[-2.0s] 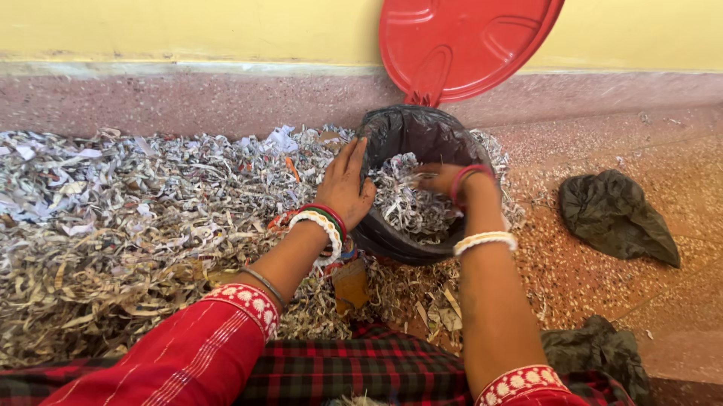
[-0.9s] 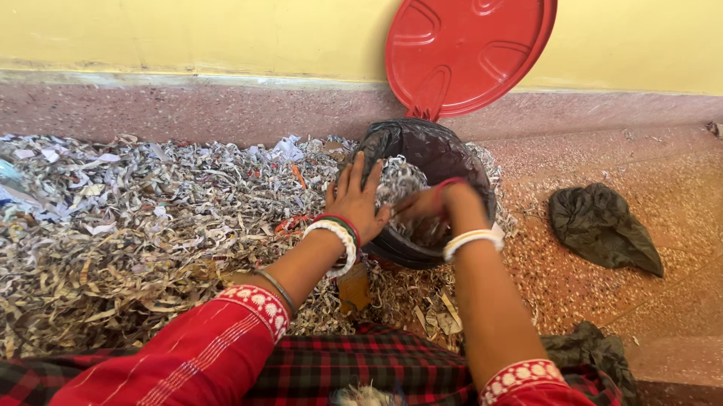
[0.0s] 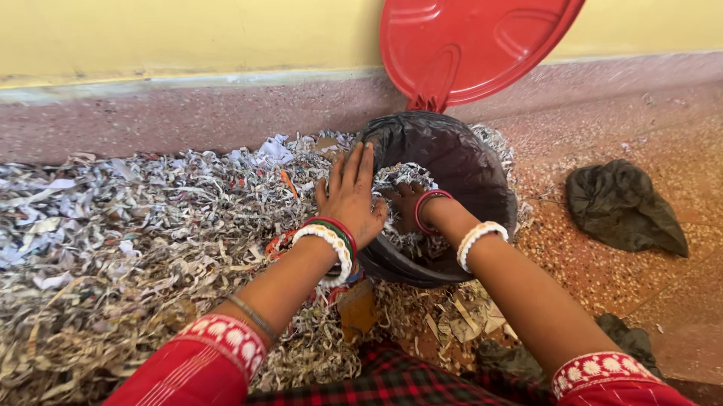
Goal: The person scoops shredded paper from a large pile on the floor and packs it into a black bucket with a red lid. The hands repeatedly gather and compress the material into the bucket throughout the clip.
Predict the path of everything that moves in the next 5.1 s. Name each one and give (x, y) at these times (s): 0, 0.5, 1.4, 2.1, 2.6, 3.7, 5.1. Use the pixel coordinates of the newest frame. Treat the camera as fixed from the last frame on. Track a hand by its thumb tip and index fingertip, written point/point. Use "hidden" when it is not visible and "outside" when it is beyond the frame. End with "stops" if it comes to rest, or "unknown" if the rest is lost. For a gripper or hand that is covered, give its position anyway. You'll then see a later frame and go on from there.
left hand: (378, 203)/(366, 144) (376, 202)/(364, 144) (381, 198)/(371, 152) (358, 177)/(342, 146) (374, 198)/(348, 159) (420, 156)/(409, 108) (392, 131)/(371, 115)
right hand: (399, 230)/(386, 192) (407, 220)/(384, 186) (407, 209)/(391, 184) (413, 134)/(401, 134) (364, 132)/(364, 139) (475, 154)/(476, 129) (512, 150)/(510, 148)

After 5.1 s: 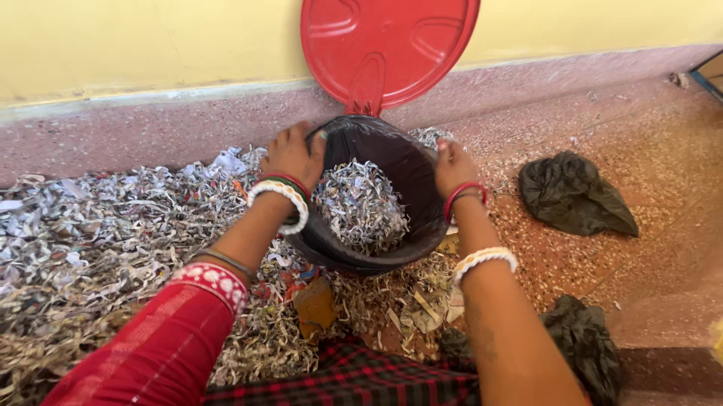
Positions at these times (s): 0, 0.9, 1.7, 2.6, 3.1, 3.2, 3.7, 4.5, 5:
black-lined bucket with red lid: (368, 195) (371, 193) (374, 192) (365, 193) (360, 188) stops
left hand: (321, 138)/(304, 125) (290, 181)/(264, 177) (293, 192)/(287, 175) (287, 182)/(276, 179) (275, 186)/(301, 185) (278, 185)/(308, 193) (259, 178)/(268, 173) (290, 160)/(269, 158) (270, 162)/(295, 163)
right hand: (444, 147)/(445, 146) (461, 190)/(442, 171) (439, 202)/(427, 196) (454, 199)/(427, 187) (437, 202)/(413, 190) (431, 200)/(406, 186) (444, 197)/(436, 195) (446, 186)/(424, 176) (431, 187)/(411, 174)

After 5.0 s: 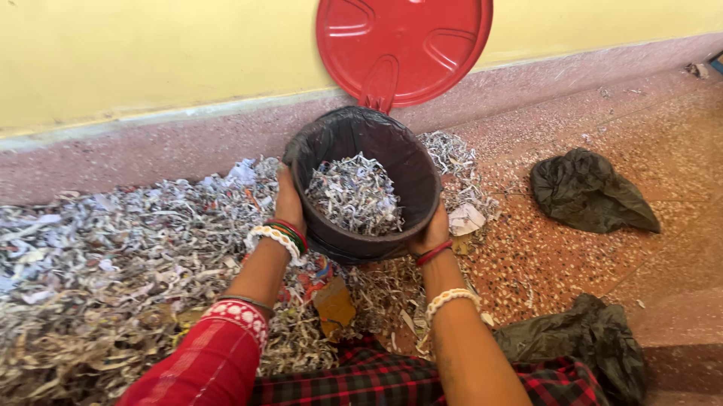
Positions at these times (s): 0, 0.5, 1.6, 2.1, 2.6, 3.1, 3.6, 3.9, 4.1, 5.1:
black-lined bucket with red lid: (361, 186) (362, 193) (360, 195) (367, 195) (364, 202) (372, 199) (330, 196) stops
bunch of grey-white shredded paper: hidden hidden hidden hidden hidden hidden hidden hidden (180, 216) (193, 228)
left hand: (279, 167)/(302, 168) (287, 183)/(299, 194) (326, 121)/(317, 125) (321, 118)/(317, 118) (352, 121)/(349, 122) (337, 116)/(334, 130) (269, 143)/(258, 125) (181, 196)/(175, 167) (152, 209)/(146, 187) (160, 228)/(171, 216)
right hand: (435, 186)/(415, 174) (423, 206)/(405, 205) (424, 152)/(412, 156) (426, 149)/(424, 148) (410, 140)/(411, 140) (417, 138)/(422, 141) (321, 153)/(325, 134) (227, 182)/(222, 160) (197, 198)/(187, 179) (234, 219)/(216, 227)

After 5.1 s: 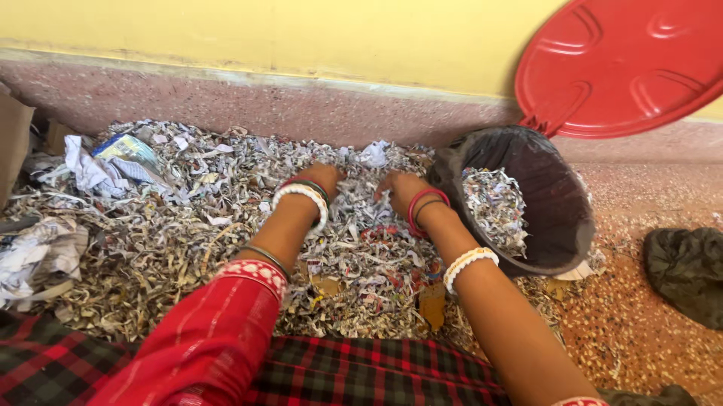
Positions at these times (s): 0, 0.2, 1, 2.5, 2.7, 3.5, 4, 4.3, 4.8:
bunch of grey-white shredded paper: (357, 194) (357, 186) (422, 150) (504, 217) stops
bunch of white shredded paper: hidden hidden hidden hidden hidden (371, 189) (374, 173) (411, 149) (585, 133)
left hand: (332, 184)/(340, 176) (330, 165)/(331, 164) (407, 105)/(412, 93) (432, 159)/(450, 137) (379, 183)/(390, 147) (338, 199)/(347, 187) (337, 148)/(339, 141) (381, 112)/(392, 109) (552, 99)/(566, 93)
right hand: (398, 199)/(379, 200) (404, 182)/(381, 180) (487, 150)/(467, 137) (453, 177)/(443, 151) (398, 189)/(390, 162) (400, 212)/(383, 198) (418, 178)/(403, 161) (464, 149)/(457, 126) (660, 148)/(657, 122)

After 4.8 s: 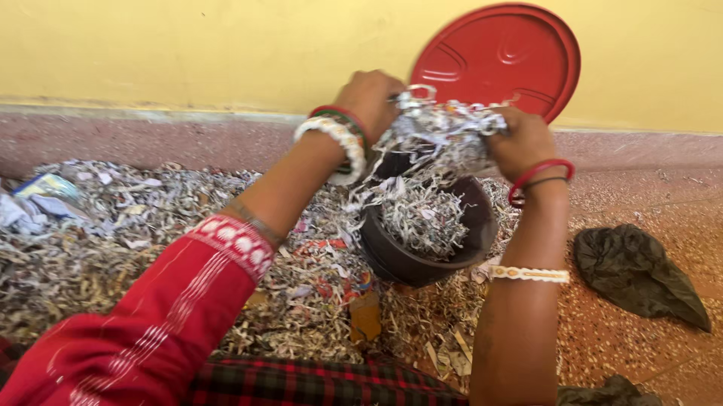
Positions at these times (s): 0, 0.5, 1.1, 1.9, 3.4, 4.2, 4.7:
bunch of white shredded paper: (444, 133) (428, 216) stops
bunch of shredded paper with red strips: hidden hidden hidden (308, 254) (314, 240) (323, 173) (433, 141)
left hand: (395, 107)/(406, 101) (412, 174)/(434, 162) (335, 203)/(322, 146) (301, 262)/(301, 225) (290, 255)/(292, 237) (288, 170)/(290, 151) (406, 115)/(406, 100)
right hand: (489, 135)/(485, 116) (456, 196)/(444, 165) (334, 199)/(334, 159) (328, 248)/(309, 229) (344, 248)/(316, 229) (358, 175)/(340, 149) (480, 147)/(474, 116)

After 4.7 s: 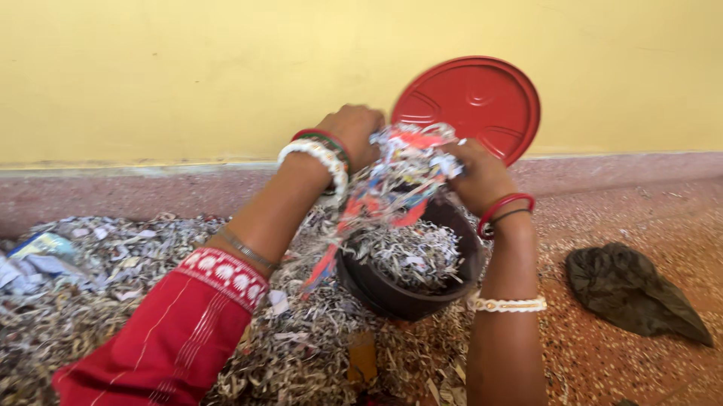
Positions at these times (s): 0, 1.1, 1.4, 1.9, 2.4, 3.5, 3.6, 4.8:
bunch of shredded paper with red strips: (404, 171) (395, 256) (379, 254) (402, 237) (408, 238) (403, 240) stops
left hand: (375, 149)/(375, 135) (347, 245)/(344, 224) (345, 247)/(339, 236) (366, 221)/(368, 192) (366, 242)/(357, 203) stops
right hand: (449, 174)/(440, 146) (382, 239)/(369, 218) (364, 251)/(357, 226) (413, 224)/(407, 203) (381, 250)/(373, 237) (439, 202)/(433, 200) (405, 224)/(400, 211) (417, 216)/(417, 215)

